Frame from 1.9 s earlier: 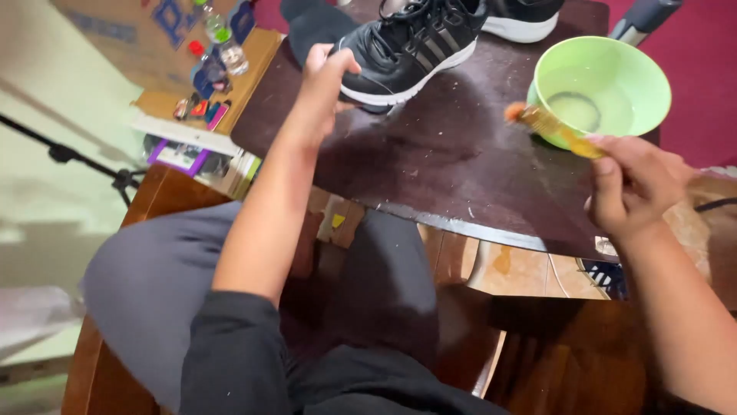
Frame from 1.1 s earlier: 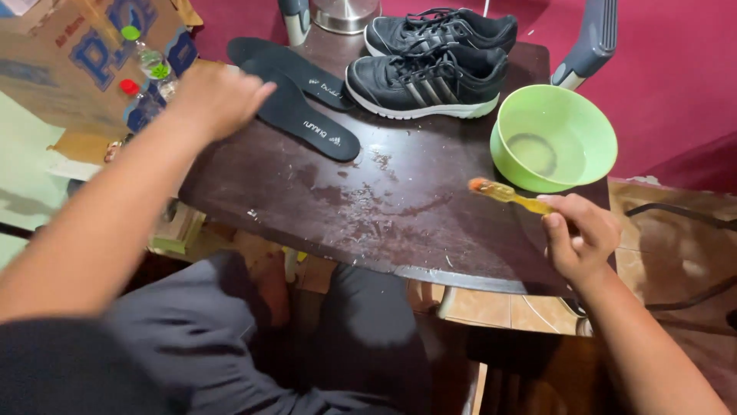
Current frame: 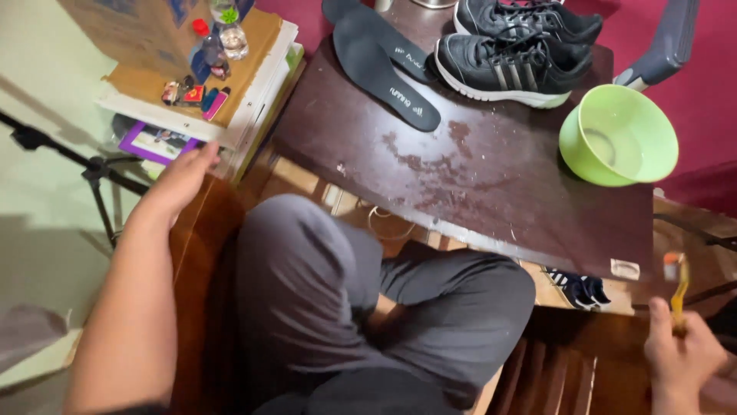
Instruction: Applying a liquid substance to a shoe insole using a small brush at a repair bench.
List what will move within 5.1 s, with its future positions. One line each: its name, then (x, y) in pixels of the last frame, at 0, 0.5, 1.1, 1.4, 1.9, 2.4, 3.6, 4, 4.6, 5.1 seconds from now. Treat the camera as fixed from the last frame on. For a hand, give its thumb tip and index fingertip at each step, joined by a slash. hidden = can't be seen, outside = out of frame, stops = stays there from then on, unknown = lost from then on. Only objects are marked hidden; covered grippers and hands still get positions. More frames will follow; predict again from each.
yellow toothbrush: (678, 294) (633, 311) (589, 328) (586, 336) (592, 333) (690, 228) (693, 169) outside (476, 248) (472, 243)
black insole with white lettering: (382, 81) (382, 81) (382, 81) (382, 81) (400, 116) (407, 130) (443, 163) (445, 166) (447, 210) (442, 212)
left hand: (213, 142)/(224, 164) (256, 157)/(240, 148) (339, 128)/(315, 104) (328, 103)/(309, 121) (408, 137)/(401, 111) (388, 149)/(373, 100) (418, 186)/(430, 134) (423, 191)/(420, 139) (405, 232)/(426, 178) (401, 227)/(424, 177)
right hand: (658, 304)/(665, 333) (660, 299)/(678, 329) (602, 346)/(618, 358) (601, 355)/(612, 351) (606, 349)/(615, 352) (712, 263)/(708, 264) (709, 206)/(707, 207) (707, 233)/(700, 230) (496, 279)/(494, 260) (487, 282)/(485, 257)

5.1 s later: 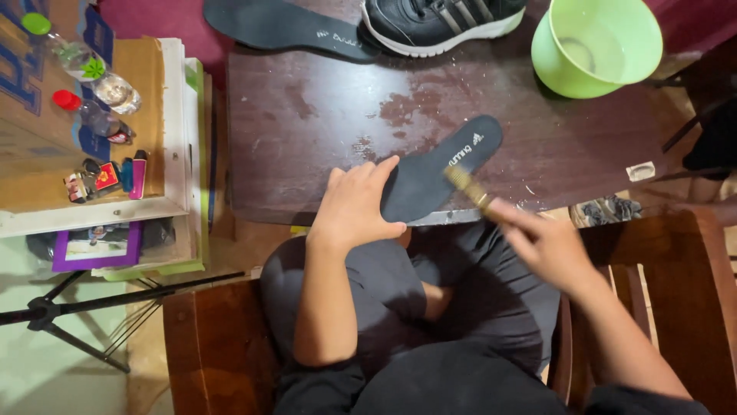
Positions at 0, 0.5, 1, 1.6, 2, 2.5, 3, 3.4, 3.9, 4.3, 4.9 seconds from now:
yellow toothbrush: (478, 196) (500, 164) (509, 160) (485, 171) (486, 163) (509, 161) (509, 161) (485, 175) (464, 180) (497, 143) (488, 172)
black insole with white lettering: (428, 178) (430, 174) (429, 173) (440, 163) (419, 168) (418, 171) (417, 172) (418, 171) stops
left hand: (401, 227)/(395, 157) (398, 226)/(395, 156) (396, 224)/(393, 153) (436, 211)/(430, 179) (445, 197)/(445, 178) (445, 197)/(444, 178) (441, 197)/(442, 173) (440, 197)/(437, 172) (439, 193)/(435, 171) (428, 197)/(425, 164) (417, 223)/(400, 156)
right hand: (512, 229)/(498, 204) (514, 206)/(503, 185) (523, 201)/(515, 178) (507, 194)/(501, 181) (503, 194)/(488, 171) (515, 200)/(499, 170) (517, 196)/(502, 173) (510, 195)/(492, 170) (497, 195)/(479, 174) (505, 174)/(490, 152) (506, 200)/(493, 180)

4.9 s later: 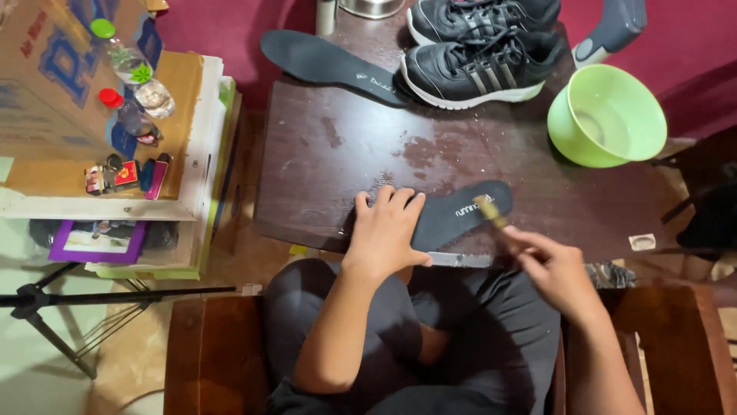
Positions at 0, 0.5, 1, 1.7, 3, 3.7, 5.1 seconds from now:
yellow toothbrush: (500, 225) (505, 206) (504, 203) (515, 214) (442, 265) (490, 257) (483, 253)
black insole with white lettering: (438, 218) (440, 215) (436, 216) (441, 221) (436, 230) (445, 229) (447, 232)
left hand: (427, 263)/(420, 198) (427, 265)/(422, 201) (407, 264)/(417, 199) (395, 261)/(411, 219) (381, 268)/(399, 227) (382, 268)/(405, 225) (395, 273)/(413, 236)
right hand: (515, 254)/(504, 233) (511, 229)/(507, 212) (511, 223)/(506, 206) (527, 245)/(517, 214) (466, 297)/(461, 272) (498, 297)/(495, 271) (492, 295)/(490, 275)

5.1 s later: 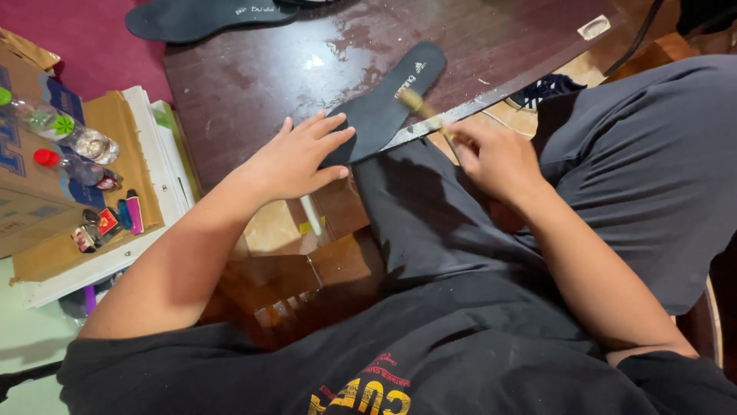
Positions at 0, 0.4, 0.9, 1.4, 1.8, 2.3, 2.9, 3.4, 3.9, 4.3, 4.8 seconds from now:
yellow toothbrush: (430, 116) (416, 139) (441, 106) (441, 111) (420, 123) (413, 144) (423, 129) (408, 148) (410, 144) (421, 121) (409, 127)
black insole with white lettering: (379, 110) (378, 112) (379, 109) (380, 111) (395, 98) (397, 96) stops
left hand: (349, 172)/(354, 133) (345, 173)/(344, 125) (348, 172)/(345, 127) (350, 172)/(346, 128) (357, 156)/(352, 119) (353, 147)/(352, 130) (350, 145)/(355, 141) (346, 152)/(351, 151) (337, 162)/(343, 151) (337, 164)/(344, 152) (332, 157)/(342, 140)
right hand: (456, 151)/(447, 135) (449, 160)/(438, 146) (458, 141)/(449, 128) (454, 144)/(445, 130) (447, 147)/(438, 133) (453, 152)/(438, 138) (453, 151)/(445, 137) (450, 167)/(436, 152) (444, 165)/(433, 148) (443, 161)/(432, 145) (430, 165)/(416, 149)

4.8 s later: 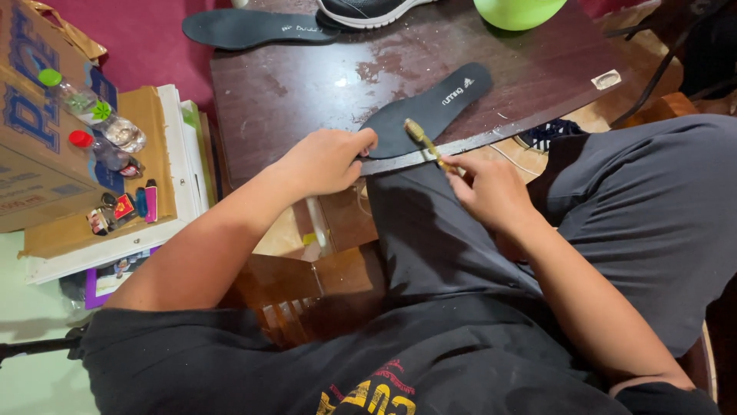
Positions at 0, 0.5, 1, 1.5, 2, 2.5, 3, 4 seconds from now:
yellow toothbrush: (431, 148) (413, 158) (400, 169) (433, 160) (452, 143) (472, 130) (467, 133) (474, 111)
left hand: (355, 167)/(366, 152) (352, 165)/(364, 150) (353, 167)/(363, 150) (358, 177)/(375, 158) (361, 182)/(383, 160) (361, 182)/(383, 159) (362, 183)/(383, 158) (359, 178)/(366, 161)
right hand: (447, 184)/(434, 168) (435, 190)/(421, 173) (436, 190)/(421, 172) (464, 188)/(453, 173) (474, 178)/(460, 160) (487, 164)/(477, 147) (489, 160)/(477, 142) (500, 123)/(491, 107)

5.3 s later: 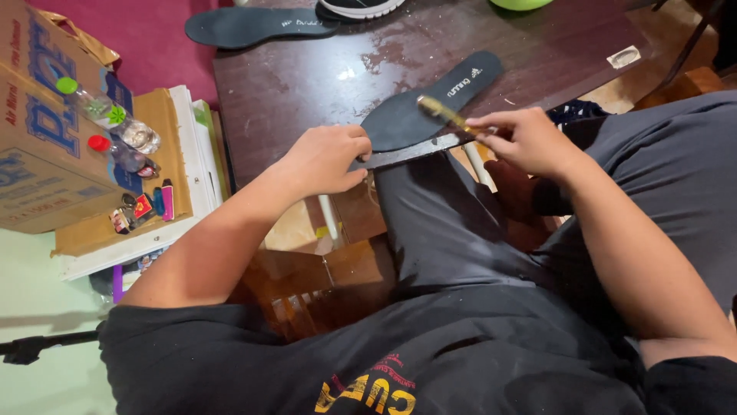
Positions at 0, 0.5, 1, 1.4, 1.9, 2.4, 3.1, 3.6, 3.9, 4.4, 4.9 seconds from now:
yellow toothbrush: (455, 120) (445, 126) (455, 115) (449, 108) (423, 122) (405, 133) (397, 140) (407, 134) (417, 134) (422, 137) (480, 106)
left hand: (361, 175)/(355, 163) (367, 177)/(359, 158) (366, 176)/(359, 160) (366, 176)/(360, 159) (366, 176)/(358, 158) (366, 176)/(359, 157) (362, 172)/(353, 164) (358, 177)/(343, 175) (360, 177)/(345, 175) (359, 175)/(346, 172) (359, 176)/(352, 168)
right hand: (485, 135)/(474, 121) (474, 146)/(461, 129) (473, 138)/(463, 119) (468, 131)/(461, 115) (451, 136)/(439, 122) (434, 145)/(420, 129) (426, 153)/(412, 137) (433, 157)/(418, 141) (439, 168)/(424, 155) (446, 165)/(430, 148) (492, 141)/(485, 125)

